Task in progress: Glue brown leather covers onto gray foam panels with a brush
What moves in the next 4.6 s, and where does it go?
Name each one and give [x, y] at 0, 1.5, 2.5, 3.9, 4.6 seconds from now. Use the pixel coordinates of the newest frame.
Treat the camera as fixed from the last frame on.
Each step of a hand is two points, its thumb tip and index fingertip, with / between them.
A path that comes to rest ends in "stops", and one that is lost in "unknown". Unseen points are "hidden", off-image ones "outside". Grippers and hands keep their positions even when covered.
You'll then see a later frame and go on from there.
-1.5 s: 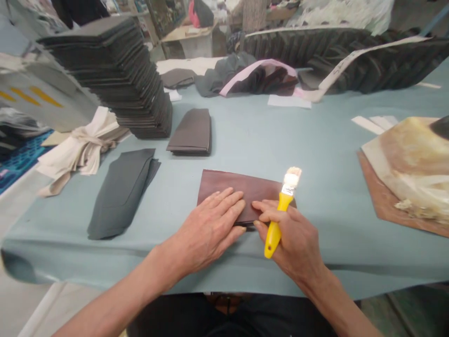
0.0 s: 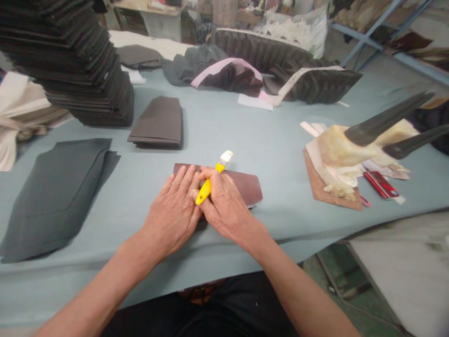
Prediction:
yellow-handled glue brush: [215, 176] [275, 173] [265, 163] [192, 22] [222, 125]
brown leather cover: [223, 187] [220, 191] [217, 187] [154, 149] [157, 191]
left hand: [200, 200]/[201, 175] [192, 188]/[195, 170] unknown
right hand: [198, 192]/[197, 181] [255, 178]/[263, 172] [248, 168]/[255, 164] [145, 43]/[161, 28] [188, 111]/[211, 123]

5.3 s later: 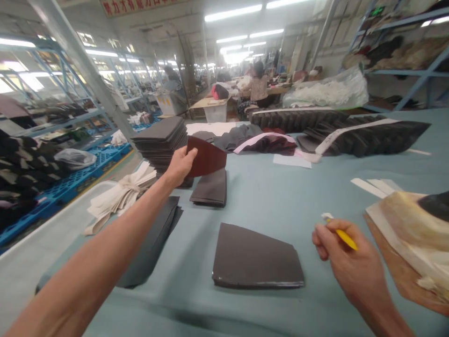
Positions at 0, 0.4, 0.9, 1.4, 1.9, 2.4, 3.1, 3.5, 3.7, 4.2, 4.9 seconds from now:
yellow-handled glue brush: [340, 232] [362, 250] [361, 264] [386, 292] [314, 290] [270, 288] [255, 310] [245, 324] [252, 286] [242, 275] [223, 245]
brown leather cover: [206, 157] [214, 179] [215, 182] [214, 188] stops
left hand: [202, 149]/[201, 154] [217, 190]/[217, 185] [215, 202]/[220, 193] [222, 223]/[224, 209] [235, 255]/[240, 248] [232, 257]/[236, 255] [227, 256]/[236, 259] [227, 257]/[237, 259] [227, 256]/[237, 260] [227, 257]/[237, 259] [224, 256]/[236, 241]
right hand: [311, 221]/[324, 232] [333, 238]/[346, 252] [333, 249]/[345, 262] [397, 290]/[362, 275] [331, 286]/[304, 277] [263, 279]/[261, 281] unknown

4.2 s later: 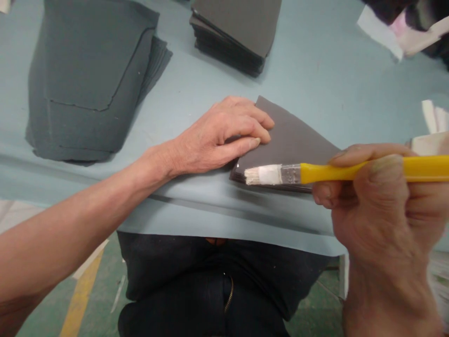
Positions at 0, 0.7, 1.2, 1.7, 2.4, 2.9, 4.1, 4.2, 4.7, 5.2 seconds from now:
yellow-handled glue brush: [340, 173] [315, 106] [325, 109] [354, 121] [406, 131] [427, 139] outside [440, 58] [332, 16] [320, 24]
left hand: [264, 145]/[270, 152] [267, 141]/[287, 124] [269, 142]/[286, 129] [266, 150]/[282, 126] [253, 142]/[280, 118] [257, 143]/[274, 121] [246, 139]/[267, 139] stops
right hand: [371, 155]/[325, 166] [310, 86]/[283, 128] [295, 103]/[290, 134] [312, 112]/[305, 140] [371, 121]/[349, 150] [390, 127]/[393, 157] outside/[430, 102] outside/[399, 72] outside/[308, 37] outside/[298, 45]

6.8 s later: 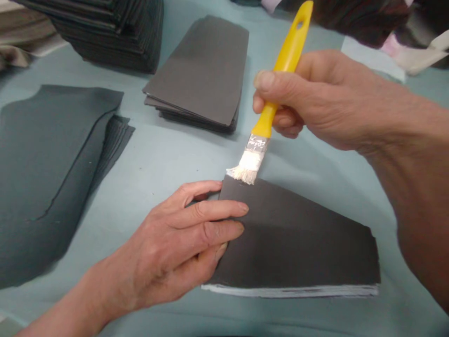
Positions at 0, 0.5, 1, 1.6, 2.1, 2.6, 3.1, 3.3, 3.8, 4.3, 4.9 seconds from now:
yellow-handled glue brush: [274, 95] [300, 100] [329, 115] [374, 125] [417, 139] outside outside outside [433, 101] [364, 95] [440, 111]
left hand: [217, 233]/[241, 234] [212, 231]/[240, 232] [210, 229]/[241, 233] [205, 227]/[267, 233] [205, 224]/[276, 235] [201, 224]/[271, 234] [201, 220]/[270, 233] [202, 220]/[256, 231] [211, 227]/[244, 233] [215, 230]/[242, 232] [211, 229]/[242, 233]
right hand: [242, 81]/[255, 119] [264, 85]/[278, 122] [296, 95]/[316, 135] [335, 115]/[346, 150] [369, 128]/[392, 171] [403, 139]/[421, 184] [415, 154]/outside outside [385, 69]/[377, 129] [316, 70]/[308, 129] [393, 77]/[373, 133]

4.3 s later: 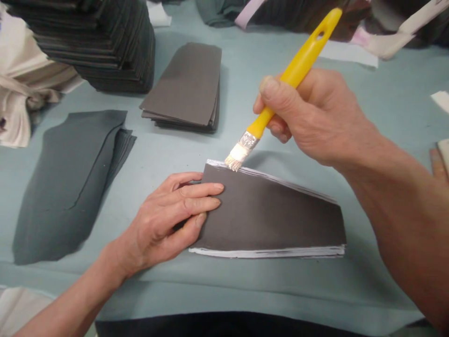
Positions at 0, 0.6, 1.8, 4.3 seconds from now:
yellow-handled glue brush: [283, 91] [340, 94] [303, 101] hidden
left hand: [200, 209]/[219, 208] [197, 210]/[220, 209] [200, 211]/[221, 209] [75, 200]/[84, 177]
right hand: [246, 79]/[255, 120] [307, 75]/[302, 117] [275, 96]/[283, 125] unknown

